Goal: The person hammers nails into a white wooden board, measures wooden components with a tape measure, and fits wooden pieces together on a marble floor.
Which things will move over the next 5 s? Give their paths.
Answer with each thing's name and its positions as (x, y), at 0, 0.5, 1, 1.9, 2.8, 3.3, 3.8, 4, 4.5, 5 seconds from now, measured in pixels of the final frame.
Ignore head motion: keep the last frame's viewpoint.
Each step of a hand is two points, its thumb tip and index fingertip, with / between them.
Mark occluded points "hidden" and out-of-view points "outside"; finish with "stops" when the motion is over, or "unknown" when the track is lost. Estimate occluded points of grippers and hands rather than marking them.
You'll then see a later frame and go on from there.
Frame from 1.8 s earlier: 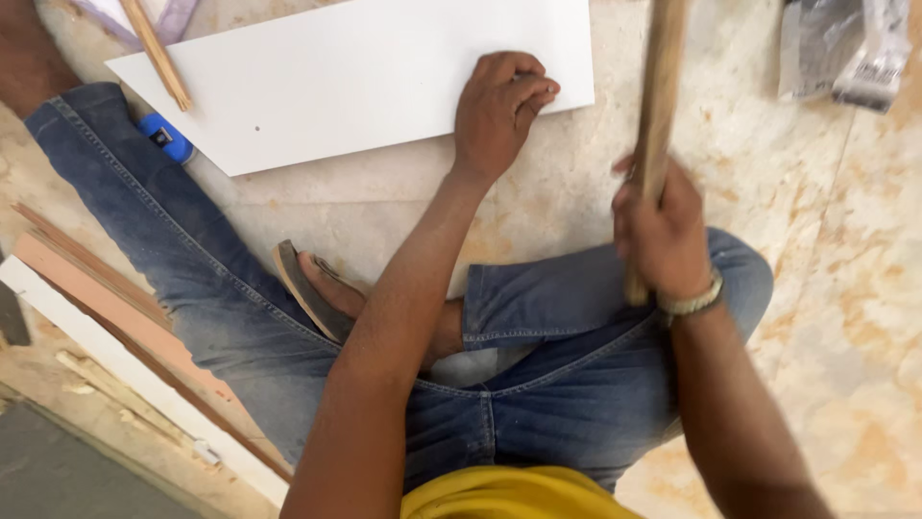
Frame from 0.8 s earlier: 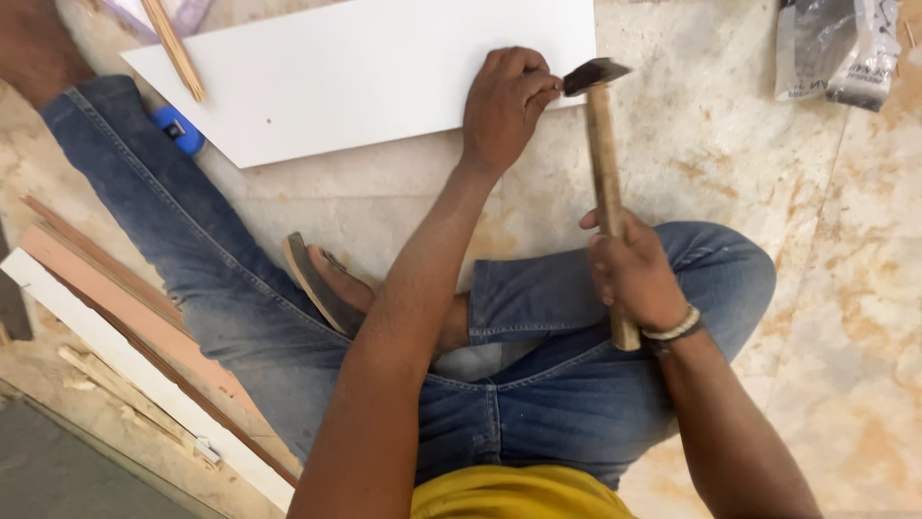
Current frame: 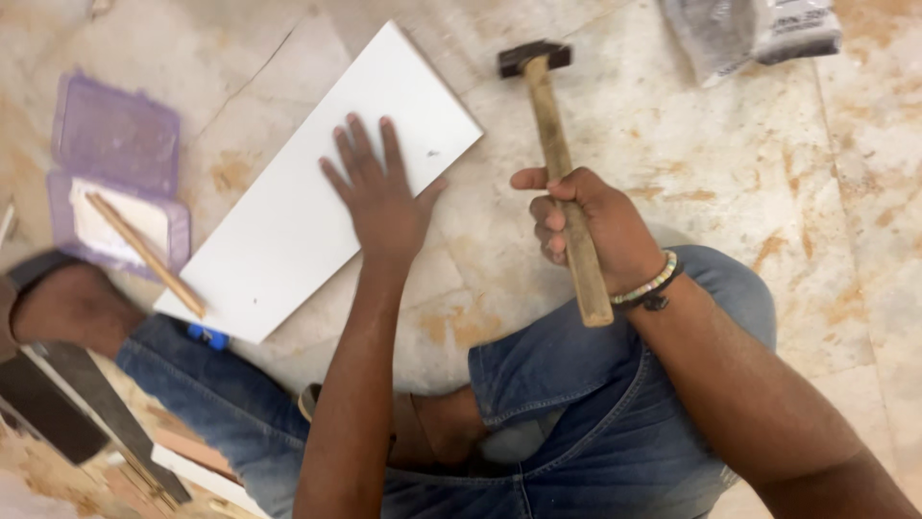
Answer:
wooden-handled hammer: (559, 166) (556, 176) (602, 147) (548, 139) (569, 124) (566, 135) (546, 133) (548, 158) (555, 128) (540, 231)
left hand: (447, 184)/(381, 119) (441, 182)/(376, 121) (441, 183)/(377, 122) (442, 171)/(381, 111) (262, 287)/(248, 298) (250, 301)/(224, 313) (373, 131)/(321, 102) (366, 115)/(335, 110) (365, 104)/(345, 92) (373, 123)/(346, 110)
right hand: (559, 184)/(522, 184) (558, 194)/(513, 192) (597, 180)/(555, 159) (542, 165)/(516, 160) (565, 150)/(553, 148) (553, 165)/(574, 142) (528, 174)/(552, 143) (526, 181)/(568, 132) (542, 149)/(554, 111) (528, 219)/(525, 219)

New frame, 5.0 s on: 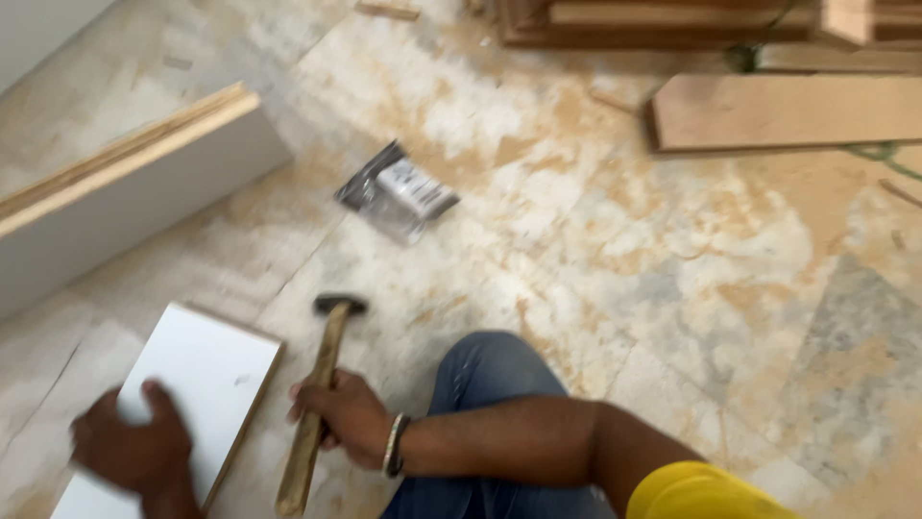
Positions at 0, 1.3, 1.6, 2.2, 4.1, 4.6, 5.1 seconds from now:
wooden-handled hammer: (317, 389) (288, 465) (291, 410) (300, 485) (299, 477) (302, 467) (300, 506)
left hand: (149, 398)/(117, 403) (125, 425)/(95, 433) (135, 429)/(60, 448) (255, 424)/(136, 442) (262, 406)/(150, 420) (265, 408)/(153, 422) (269, 411)/(158, 426)
right hand: (298, 386)/(304, 389) (261, 490)/(264, 495) (282, 464)/(274, 441) (324, 518)/(319, 502) (325, 475)/(327, 465) (312, 512)/(322, 487) outside

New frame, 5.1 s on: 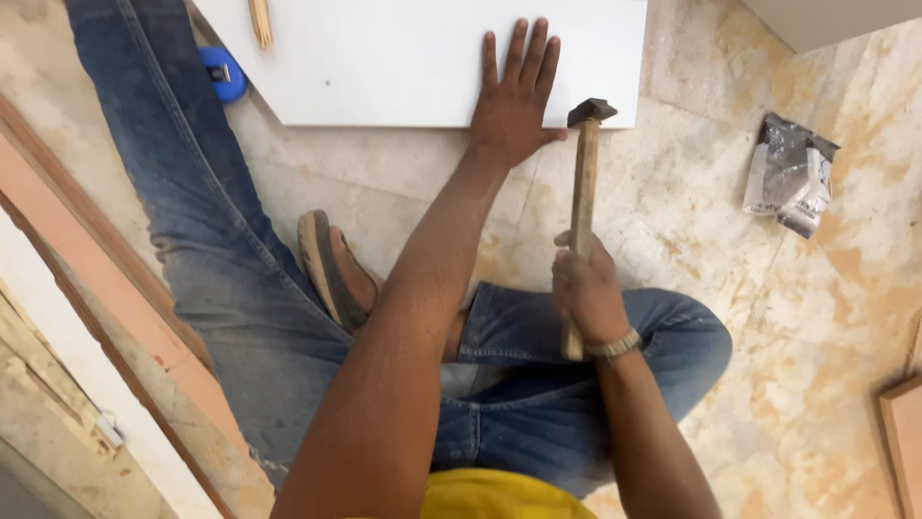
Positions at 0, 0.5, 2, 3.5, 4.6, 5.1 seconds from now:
wooden-handled hammer: (582, 216) (616, 223) (600, 211) (682, 132) (676, 112) (676, 112)
blue tape measure: (220, 74) (220, 74) (220, 74) (155, 32) (493, 259) (548, 197)
left hand: (567, 133)/(552, 30) (564, 133)/(551, 30) (563, 136)/(555, 36) (145, 50)/outside (467, 247)/(466, 207) (377, 147)/(381, 137)
right hand: (568, 247)/(561, 238) (590, 248)/(582, 241) (614, 239)/(583, 239) (651, 143)/(685, 124) (485, 221)/(459, 233) (531, 194)/(529, 183)

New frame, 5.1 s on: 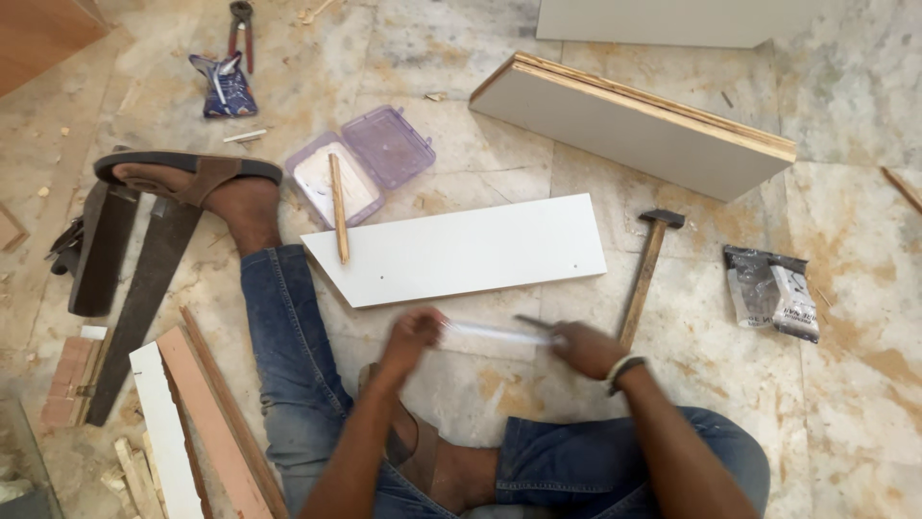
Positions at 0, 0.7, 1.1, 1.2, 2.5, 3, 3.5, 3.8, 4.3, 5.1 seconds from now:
blue tape measure: (562, 342) (594, 266) (602, 295) (616, 286) (518, 319) (554, 257) (597, 240) (626, 223) (631, 226) (665, 306)
white board with angled end: (464, 249) (455, 251) (470, 257) (485, 257) (492, 273) stops
left hand: (438, 325)/(441, 318) (382, 291)/(334, 284) (385, 295)/(364, 283) (388, 290)/(367, 277) (348, 249)/(342, 239) (388, 312)/(374, 304) (395, 314)/(384, 313) (392, 319)/(381, 318) stops
right hand: (552, 344)/(553, 339) (589, 262)/(597, 281) (601, 283)/(606, 297) (608, 281)/(618, 292) (522, 311)/(541, 327) (578, 261)/(581, 265) (617, 252)/(624, 253) (639, 234)/(650, 232) (644, 240)/(650, 239) (664, 322)/(676, 327)

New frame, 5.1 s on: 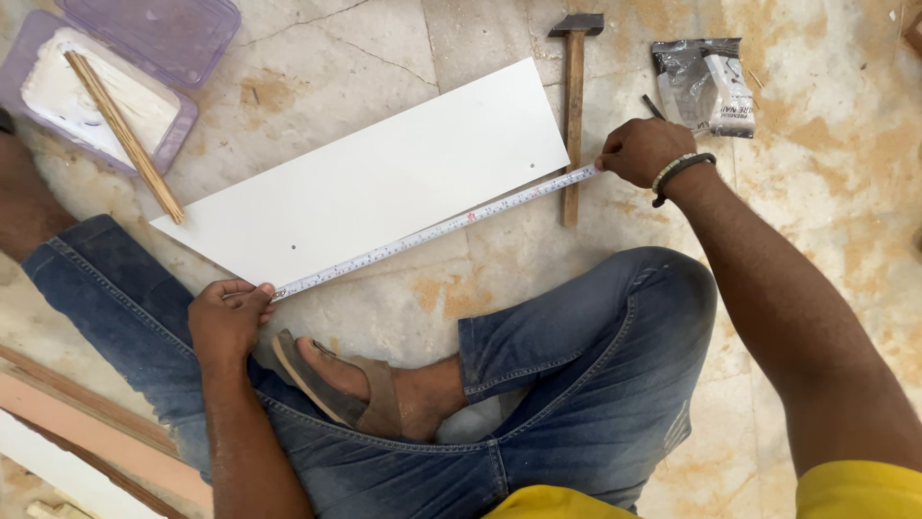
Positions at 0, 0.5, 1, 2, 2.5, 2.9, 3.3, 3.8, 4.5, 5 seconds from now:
blue tape measure: (605, 164) (611, 165) (587, 142) (561, 193) (588, 180) (583, 168) (558, 67) (558, 71) (573, 172) (579, 174)
left hand: (270, 287)/(254, 289) (271, 287)/(256, 289) (214, 278)/(209, 274) (141, 225)/(138, 224) (127, 246)/(127, 244) (116, 241)/(120, 240) (116, 232)/(118, 236) (120, 237)/(122, 238) (109, 238)/(114, 237) (97, 240)/(103, 240)
right hand: (598, 167)/(610, 166) (603, 164)/(616, 162) (597, 130)/(607, 129) (562, 189)/(575, 188) (581, 176)/(594, 173) (577, 164)/(589, 163) (554, 62)/(566, 56) (558, 70)/(567, 62) (568, 173)/(580, 171) (569, 174)/(589, 171)

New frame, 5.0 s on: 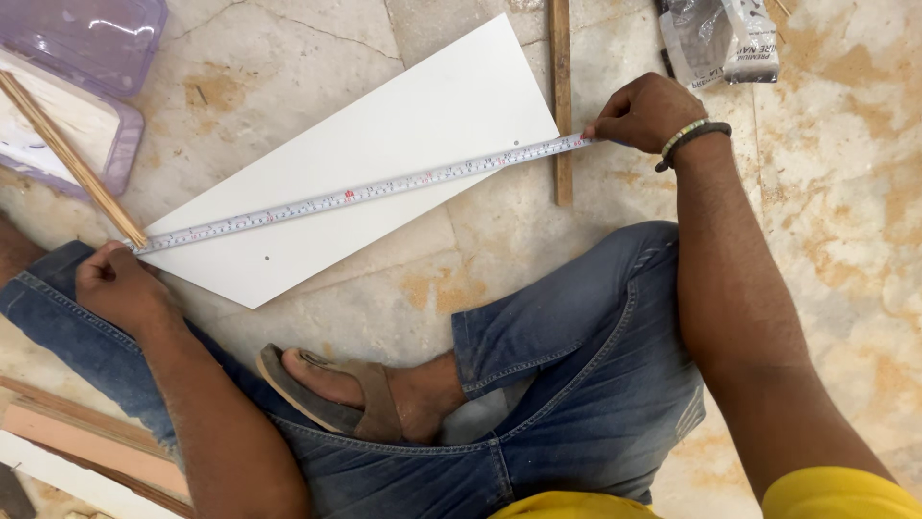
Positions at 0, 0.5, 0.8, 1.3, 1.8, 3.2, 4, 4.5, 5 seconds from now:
blue tape measure: (596, 136) (595, 136) (590, 131) (566, 134) (579, 103) (597, 77) (590, 91) (548, 97) (552, 87)
left hand: (117, 246)/(122, 246) (118, 247)/(123, 244) (117, 231)/(117, 231) (134, 223)/(134, 225) (252, 284)/(250, 278) (273, 293)/(270, 299) (270, 288)/(265, 293) (227, 288)/(216, 296) (223, 306)/(231, 305)
right hand: (586, 137)/(608, 130) (589, 135)/(612, 130) (588, 130)/(608, 124) (572, 132)/(603, 121) (575, 100)/(588, 88) (577, 80)/(596, 72) (586, 84)/(598, 79) (543, 101)/(555, 93) (538, 91)/(557, 78)

